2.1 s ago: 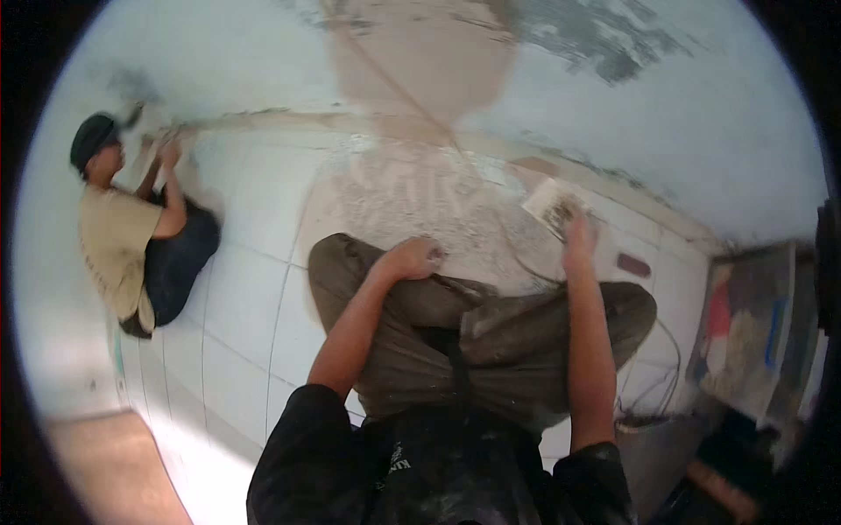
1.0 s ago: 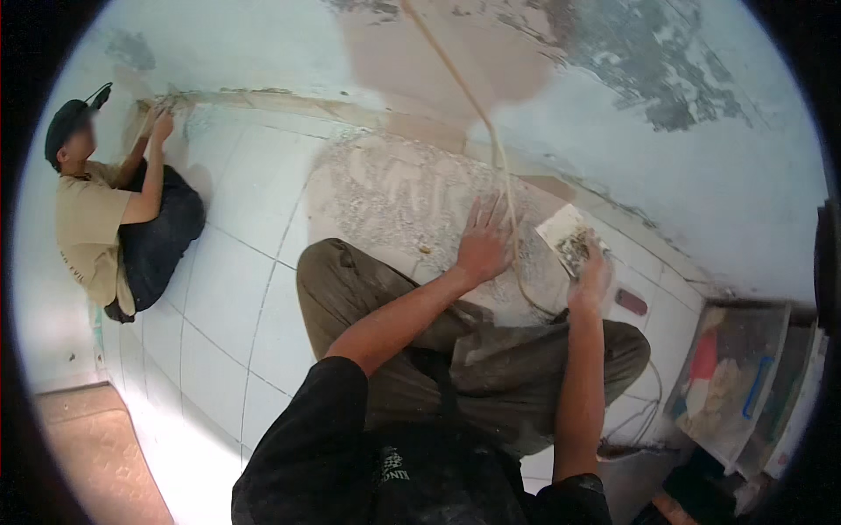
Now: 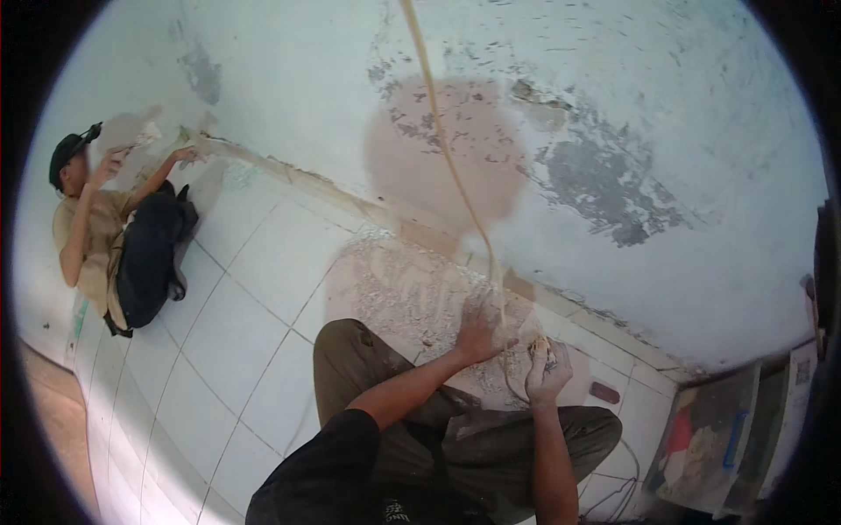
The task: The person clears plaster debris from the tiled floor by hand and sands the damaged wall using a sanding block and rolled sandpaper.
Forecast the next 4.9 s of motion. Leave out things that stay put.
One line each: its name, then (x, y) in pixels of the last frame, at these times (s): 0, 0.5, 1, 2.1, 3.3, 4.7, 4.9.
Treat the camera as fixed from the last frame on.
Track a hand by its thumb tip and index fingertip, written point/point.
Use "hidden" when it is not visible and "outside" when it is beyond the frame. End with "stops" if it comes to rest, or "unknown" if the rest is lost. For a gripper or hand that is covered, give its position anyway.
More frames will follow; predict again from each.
left hand: (515, 342)/(506, 302) (506, 344)/(505, 312) (501, 331)/(492, 298) (491, 316)/(483, 288) (495, 328)/(488, 292) (492, 326)/(482, 293) (492, 326)/(482, 293)
right hand: (541, 344)/(543, 337) (550, 342)/(550, 336) (551, 339)/(552, 333) (564, 335)/(556, 332) (557, 333)/(548, 333) (562, 333)/(553, 336) (566, 334)/(559, 334)

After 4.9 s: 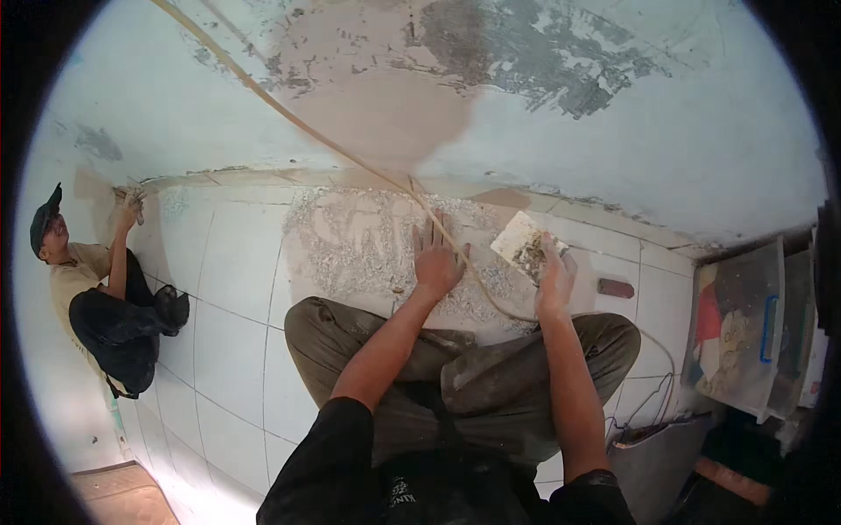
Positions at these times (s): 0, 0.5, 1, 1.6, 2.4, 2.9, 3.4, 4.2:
flat plaster-stained scraper (sanding block): (526, 247) (530, 245) (530, 243) (533, 243) (524, 246) (514, 252) (511, 257) (568, 241)
left hand: (467, 246)/(443, 214) (468, 244)/(447, 214) (472, 249)/(451, 221) (465, 241)/(441, 211) (413, 216)/(383, 194) (353, 224)/(318, 225) (343, 200)/(311, 187) (442, 221)/(420, 195)
right hand: (548, 236)/(541, 238) (551, 233)/(541, 236) (547, 232)/(536, 236) (549, 234)/(538, 240) (545, 236)/(536, 250) (536, 240)/(524, 246) (535, 244)/(522, 248) (594, 241)/(580, 235)

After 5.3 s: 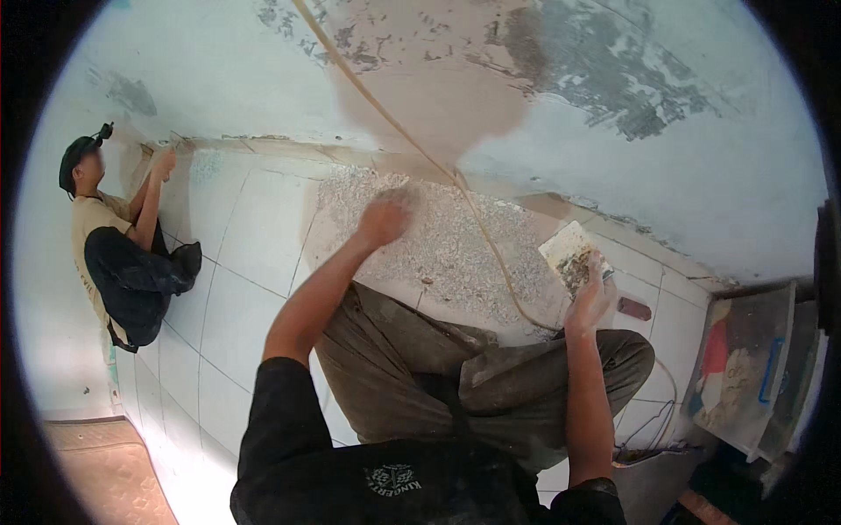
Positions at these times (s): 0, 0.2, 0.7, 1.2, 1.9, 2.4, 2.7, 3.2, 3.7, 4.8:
flat plaster-stained scraper (sanding block): (573, 257) (557, 257) (555, 259) (555, 259) (552, 257) (553, 255) (557, 256) (557, 257) (551, 258) (542, 261)
left hand: (412, 215)/(412, 193) (380, 197)/(380, 184) (399, 201)/(399, 189) (379, 208)/(374, 206) (405, 234)/(398, 229) (384, 211)/(370, 189) (380, 232)/(358, 209) (386, 216)/(363, 193) (363, 245)/(356, 223) (421, 205)/(410, 186)
right hand: (595, 254)/(587, 249) (580, 251)/(569, 249) (579, 251)/(566, 252) (578, 250)/(566, 250) (577, 249)/(565, 250) (576, 248)/(564, 250) (579, 248)/(568, 250) (583, 251)/(570, 252) (574, 254)/(564, 251) (565, 250)/(555, 252)

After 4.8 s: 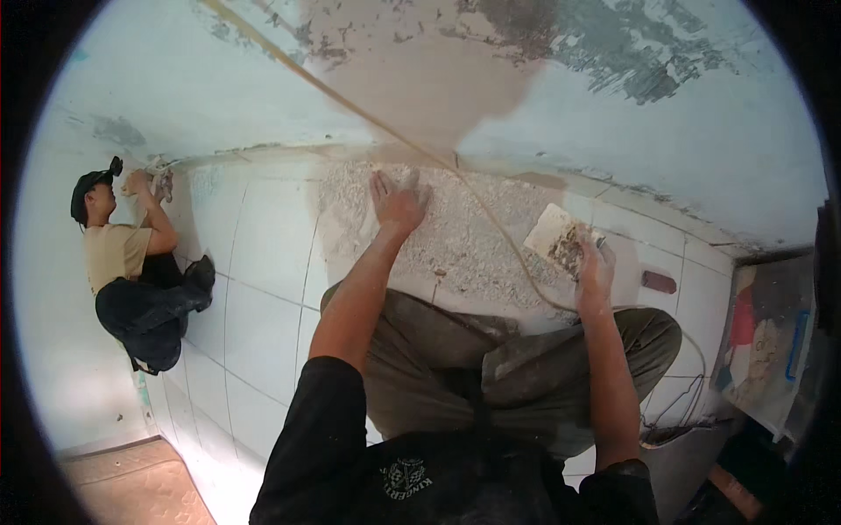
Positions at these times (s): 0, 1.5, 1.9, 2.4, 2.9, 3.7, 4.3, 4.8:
left hand: (427, 192)/(413, 173) (430, 217)/(418, 183) (393, 191)/(365, 167) (414, 194)/(390, 166) (396, 208)/(375, 181) (387, 226)/(371, 207) (399, 192)/(382, 173) (413, 244)/(405, 224)

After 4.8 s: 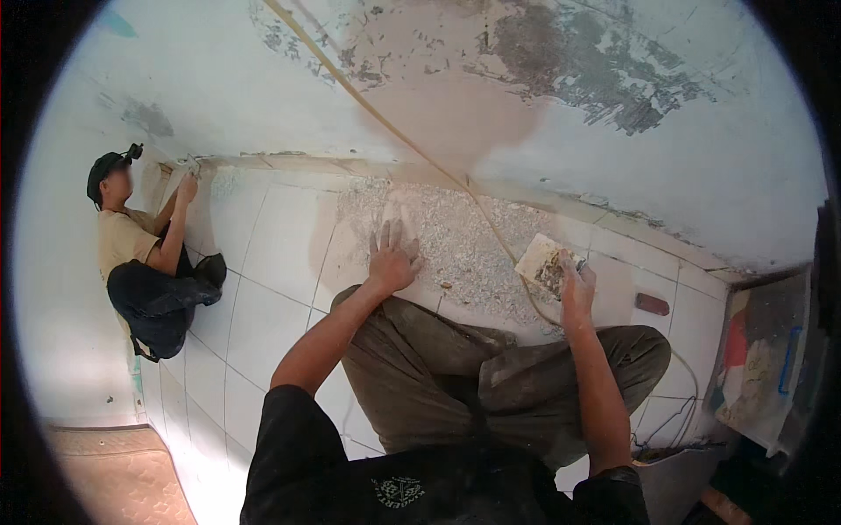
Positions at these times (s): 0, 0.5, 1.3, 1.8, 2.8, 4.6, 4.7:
flat plaster-stained scraper (sanding block): (547, 266) (547, 262) (554, 258) (552, 259) (548, 260) (569, 253) (574, 252)
left hand: (422, 259)/(415, 239) (434, 215)/(426, 201) (440, 249)/(432, 228) (465, 231)/(451, 213) (464, 297)/(456, 275) (505, 267)/(498, 257) (514, 262)/(507, 252)
right hand: (565, 253)/(558, 255) (564, 252)/(556, 258) (573, 244)/(563, 256) (572, 247)/(561, 258) (567, 247)/(554, 251) (592, 245)/(576, 251) (597, 246)/(581, 251)

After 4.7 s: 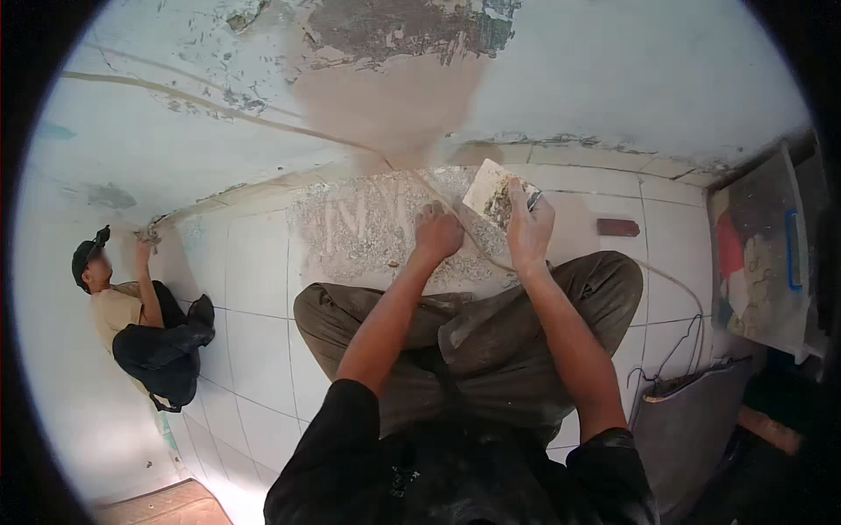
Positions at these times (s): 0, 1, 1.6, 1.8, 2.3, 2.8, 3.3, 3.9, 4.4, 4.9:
flat plaster-stained scraper (sanding block): (498, 194) (341, 49) (414, 47) (376, 55) (448, 62) (395, 38) (415, 137) (480, 233) (464, 250) (464, 255)
left hand: (459, 224)/(451, 217) (295, 241)/(313, 235) (303, 239)/(315, 234) (284, 250)/(297, 240) (291, 250)/(304, 240) (304, 241)/(316, 235) (337, 224)/(343, 223) (486, 270)/(464, 228) (465, 267)/(452, 235) (383, 242)/(371, 226)
right hand: (518, 180)/(507, 191) (368, 48)/(374, 43) (422, 48)/(432, 38) (366, 52)/(372, 37) (443, 56)/(446, 43) (392, 38)/(392, 25) (432, 133)/(427, 113) (495, 221)/(494, 220) (465, 240)/(470, 252) (452, 258)/(461, 259)

